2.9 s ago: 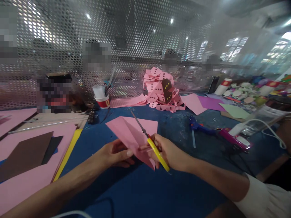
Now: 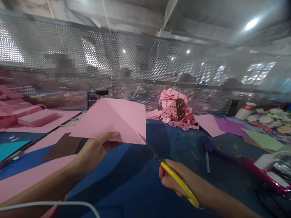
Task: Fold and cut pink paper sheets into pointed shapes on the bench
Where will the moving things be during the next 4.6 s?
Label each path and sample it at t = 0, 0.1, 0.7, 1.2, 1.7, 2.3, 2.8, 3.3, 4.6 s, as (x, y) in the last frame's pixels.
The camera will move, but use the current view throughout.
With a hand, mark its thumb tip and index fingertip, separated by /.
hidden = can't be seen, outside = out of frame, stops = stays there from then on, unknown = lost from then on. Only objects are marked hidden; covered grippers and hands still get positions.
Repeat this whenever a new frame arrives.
right hand: (161, 181)/(162, 180) (160, 182)/(162, 180) (159, 182)/(163, 180) (160, 181)/(164, 181) (160, 181)/(165, 182) stops

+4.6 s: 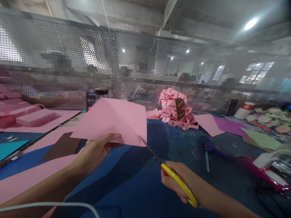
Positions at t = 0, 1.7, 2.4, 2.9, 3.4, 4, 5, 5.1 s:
creased pink paper sheet: (116, 121) hidden (112, 117) (119, 121) (137, 139) (155, 135) (147, 172) (147, 175)
red and yellow handled scissors: (163, 166) (163, 167) (175, 151) (174, 136) (176, 137) stops
right hand: (162, 176)/(164, 183) (160, 180)/(164, 182) (177, 160)/(180, 161) (176, 141)/(180, 139) (168, 140)/(158, 130) (174, 109)/(181, 119) (155, 137)/(159, 143) (155, 139)/(159, 145)

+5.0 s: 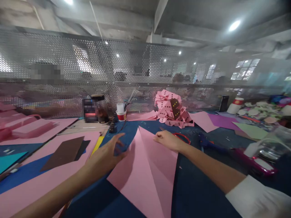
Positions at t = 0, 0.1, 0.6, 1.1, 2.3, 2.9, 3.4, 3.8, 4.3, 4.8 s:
left hand: (128, 150)/(126, 136) (129, 152)/(131, 141) (140, 157)/(146, 153) (140, 159)/(145, 149) (140, 160)/(143, 151) (139, 161)/(145, 149) (139, 161)/(145, 149) (138, 161)/(145, 152) (138, 163)/(144, 152) (139, 164)/(146, 152)
right hand: (153, 138)/(157, 143) (153, 140)/(157, 145) (152, 139)/(156, 143) (149, 137)/(154, 142) (149, 137)/(154, 143) (149, 139)/(154, 144) (149, 138)/(154, 143) (156, 142)/(162, 148) (157, 143)/(163, 148) (158, 144)/(164, 149)

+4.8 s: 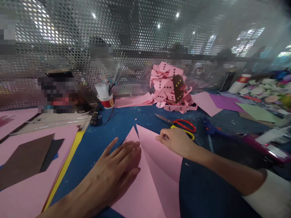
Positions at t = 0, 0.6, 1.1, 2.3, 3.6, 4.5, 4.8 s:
creased pink paper sheet: (150, 174) (147, 171) (147, 170) (147, 169) (147, 168) (147, 166) (146, 165)
left hand: (134, 167)/(143, 150) (138, 173)/(144, 150) (137, 173)/(144, 150) (136, 170)/(146, 153) (135, 170)/(147, 155) (137, 172)/(147, 158) (137, 174)/(147, 163)

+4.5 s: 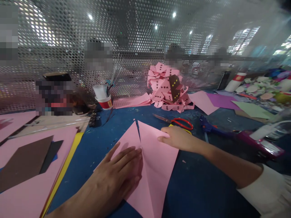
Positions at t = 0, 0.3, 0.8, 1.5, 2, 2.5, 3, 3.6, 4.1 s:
creased pink paper sheet: (145, 165) (145, 163) (145, 164) (143, 162) (145, 159) (144, 159) (145, 156) (144, 158) (144, 159)
left hand: (135, 171)/(145, 157) (136, 173)/(145, 161) (136, 172)/(144, 159) (137, 173)/(148, 161) (139, 176)/(147, 164) (137, 174)/(147, 163) (138, 176)/(146, 158) (137, 176)/(145, 153) (138, 176)/(145, 152)
right hand: (160, 137)/(168, 139) (159, 137)/(168, 139) (159, 137)/(168, 139) (161, 131)/(166, 136) (166, 137)/(173, 141) (167, 138)/(174, 142) (166, 137)/(169, 140) (167, 138)/(170, 141) (167, 139)/(170, 142)

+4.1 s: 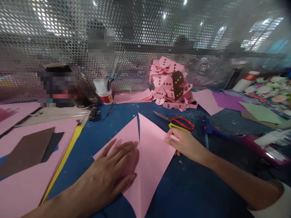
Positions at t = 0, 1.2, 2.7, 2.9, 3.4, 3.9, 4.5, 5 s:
creased pink paper sheet: (140, 157) (140, 156) (141, 157) (141, 157) (140, 152) stops
left hand: (133, 172)/(142, 150) (133, 172)/(143, 153) (131, 168)/(144, 160) (131, 168)/(144, 161) (130, 168)/(143, 157) (131, 169)/(144, 157) (130, 169)/(144, 159) (131, 172)/(145, 163)
right hand: (166, 138)/(168, 141) (165, 145)/(164, 147) (164, 146)/(164, 150) (165, 147)/(166, 151) (162, 140)/(164, 145) (162, 143)/(176, 159) (161, 144)/(175, 159) (161, 145)/(171, 154)

